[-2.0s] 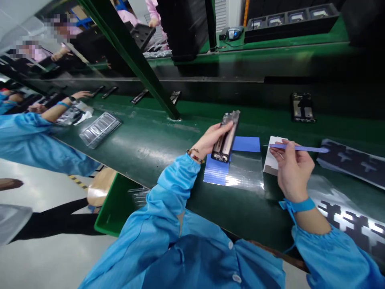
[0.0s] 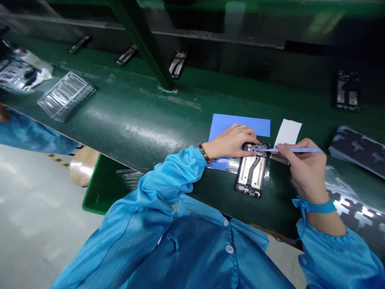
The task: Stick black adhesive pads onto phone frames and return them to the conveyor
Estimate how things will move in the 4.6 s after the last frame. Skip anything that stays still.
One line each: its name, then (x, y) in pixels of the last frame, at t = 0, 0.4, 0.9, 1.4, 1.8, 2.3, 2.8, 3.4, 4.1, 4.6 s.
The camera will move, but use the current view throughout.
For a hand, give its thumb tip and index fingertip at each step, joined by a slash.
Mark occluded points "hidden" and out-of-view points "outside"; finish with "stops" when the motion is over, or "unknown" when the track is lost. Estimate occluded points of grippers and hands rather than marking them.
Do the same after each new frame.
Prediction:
blue tweezers: (290, 150) (289, 151) (355, 148) outside outside outside (303, 167) (291, 164) (289, 163) (369, 154)
black phone frame: (252, 170) (252, 170) (252, 168) (253, 162) (253, 162) (253, 162) (253, 169) stops
black adhesive pad: (338, 207) (338, 207) (338, 207) (338, 207) (338, 207) (347, 199) (262, 157) (254, 154) stops
left hand: (254, 154)/(259, 146) (254, 154)/(259, 147) (255, 154)/(256, 157) (284, 195)/(284, 192) (307, 237)/(319, 206) (294, 204)/(300, 186) (250, 154)/(252, 144) (248, 151)/(255, 143) (248, 152)/(254, 148) (247, 152)/(257, 148)
right hand: (276, 145)/(289, 151) (276, 146)/(289, 152) (350, 145)/(359, 155) outside (371, 218)/outside outside (292, 158)/(308, 168) (279, 155)/(295, 165) (278, 155)/(293, 165) (364, 152)/(363, 155)

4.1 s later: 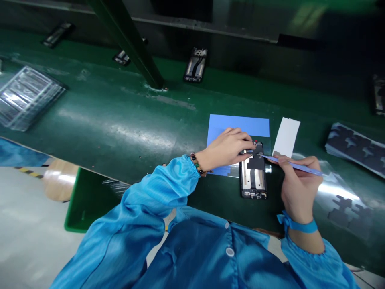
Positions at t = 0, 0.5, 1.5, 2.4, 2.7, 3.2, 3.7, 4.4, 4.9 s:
blue tweezers: (291, 164) (367, 152) (318, 159) (284, 203) (279, 203) (277, 202) (320, 151) (336, 147) (319, 147)
black phone frame: (253, 170) (253, 170) (251, 173) (252, 172) (251, 172) (251, 171) (246, 197) (307, 88) (317, 90)
black phone frame: (196, 65) (196, 65) (196, 65) (196, 65) (196, 65) (196, 65) (196, 65) (196, 65) (222, 66)
black adhesive pad: (256, 157) (254, 159) hidden (258, 162) (258, 162) (258, 162) (256, 188) (288, 136) (320, 83)
left hand: (249, 154)/(253, 149) (247, 154)/(256, 148) (277, 173)/(276, 154) (244, 201)/(243, 196) (243, 201)/(242, 196) (240, 199)/(237, 196) (232, 232)/(229, 228) (281, 96)/(274, 95) (255, 75)/(244, 75)
right hand: (280, 157)/(294, 165) (362, 150)/(361, 153) (301, 155)/(307, 157) (266, 195)/(273, 201) (262, 197)/(268, 202) (262, 198)/(268, 204) (304, 146)/(313, 152) (329, 138)/(327, 145) (309, 141)/(309, 148)

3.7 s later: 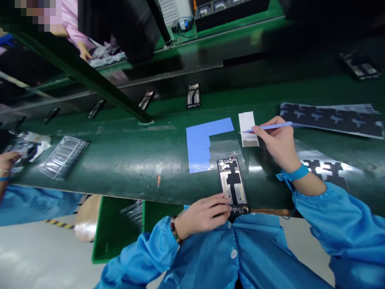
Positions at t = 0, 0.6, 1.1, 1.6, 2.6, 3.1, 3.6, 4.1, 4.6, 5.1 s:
blue tweezers: (266, 128) (279, 121) (267, 125) (268, 127) (229, 151) (251, 135) (248, 136) (258, 132) (268, 128) (277, 132)
black phone frame: (233, 186) (237, 90) (242, 89) stops
black phone frame: (193, 96) (193, 96) (196, 92) (203, 121) (235, 155) (235, 161) (234, 161) stops
black adhesive pad: (233, 174) (238, 127) (242, 84) stops
left hand: (227, 221)/(226, 220) (229, 100)/(225, 100) (212, 92)/(203, 94) (210, 108)/(206, 115) (229, 143)/(225, 135) (229, 146)/(229, 137) (226, 146)/(230, 142) (226, 147)/(227, 149) (226, 147)/(230, 150) (246, 157)/(248, 148)
right hand: (253, 128)/(265, 130) (268, 117)/(276, 122) (255, 123)/(263, 129) (253, 125)/(263, 129) (219, 153)/(229, 154) (242, 135)/(256, 134) (238, 137)/(252, 137) (246, 132)/(261, 132) (256, 128)/(270, 128) (265, 135)/(280, 133)

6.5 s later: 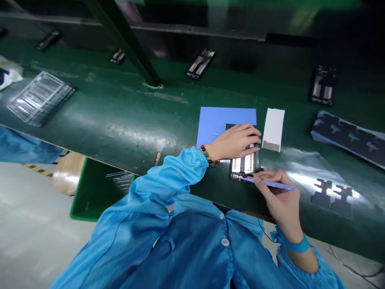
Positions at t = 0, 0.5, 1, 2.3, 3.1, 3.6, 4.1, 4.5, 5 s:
blue tweezers: (268, 183) (269, 183) (264, 198) (234, 124) (231, 124) (280, 174) (270, 186) (268, 187) (352, 190)
left hand: (258, 148)/(258, 144) (259, 148)/(258, 143) (258, 148)/(259, 145) (210, 118)/(214, 115) (209, 118)/(213, 115) (220, 122)/(222, 118) (231, 179)/(231, 183) (231, 179)/(232, 180) (269, 204)/(267, 196)
right hand: (255, 176)/(266, 185) (256, 176)/(268, 184) (250, 192)/(259, 199) (223, 121)/(236, 125) (221, 122)/(233, 125) (265, 166)/(283, 174) (256, 179)/(269, 188) (258, 180)/(270, 189) (369, 189)/(342, 185)

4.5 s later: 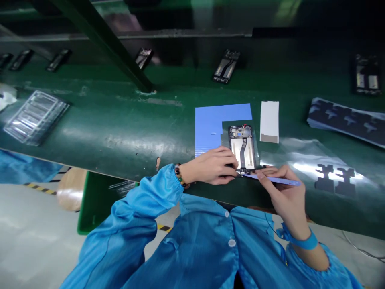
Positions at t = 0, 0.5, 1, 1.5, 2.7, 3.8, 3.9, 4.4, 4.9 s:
blue tweezers: (271, 179) (354, 173) (374, 189) (371, 192) (280, 136) (278, 138) (278, 138) (317, 124) (323, 119)
black phone frame: (242, 150) (242, 148) (242, 148) (242, 148) (241, 151) (240, 149) (241, 149) (243, 151) (252, 111)
black adhesive pad: (325, 178) (325, 178) (325, 178) (325, 178) (245, 138) (244, 138) (244, 138) (245, 140) hidden
left hand: (233, 176)/(235, 177) (274, 196)/(270, 189) (309, 204)/(304, 185) (309, 206)/(303, 188) (236, 138)/(241, 128) (238, 138)/(242, 132) (237, 138)/(242, 133) (245, 199)/(254, 170) (234, 118)/(238, 117)
right hand: (260, 174)/(273, 181) (370, 170)/(344, 169) (350, 180)/(370, 188) (347, 183)/(361, 193) (267, 132)/(283, 139) (265, 132)/(278, 139) (265, 133)/(278, 140) (308, 117)/(318, 124) (321, 108)/(317, 116)

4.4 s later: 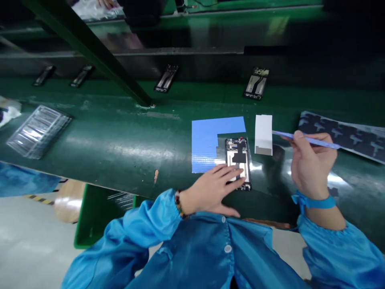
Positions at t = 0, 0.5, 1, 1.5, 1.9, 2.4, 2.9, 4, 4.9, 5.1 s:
blue tweezers: (304, 139) (311, 133) (314, 130) (331, 132) (306, 135) (292, 142) (289, 142) (309, 142) (260, 188) (279, 176)
black phone frame: (238, 164) (242, 132) (247, 76) (258, 84) stops
black phone frame: (256, 83) (256, 83) (256, 83) (255, 85) (230, 138) (236, 164) stops
black adhesive pad: (239, 153) hidden hidden hidden (260, 81) stops
left hand: (241, 211)/(249, 181) (227, 134)/(231, 133) (244, 91)/(239, 86) (277, 68)/(268, 78) (246, 125)/(237, 123) (250, 156)/(250, 145) (255, 161)/(256, 148) (257, 161)/(257, 148) (227, 188)/(227, 188) (232, 191)/(228, 188)
right hand: (295, 132)/(306, 138) (307, 124)/(306, 129) (312, 122)/(306, 129) (333, 121)/(328, 132) (297, 128)/(298, 132) (278, 141)/(292, 143) (276, 140)/(288, 144) (296, 136)/(307, 146) (247, 184)/(256, 192) (262, 168)/(275, 174)

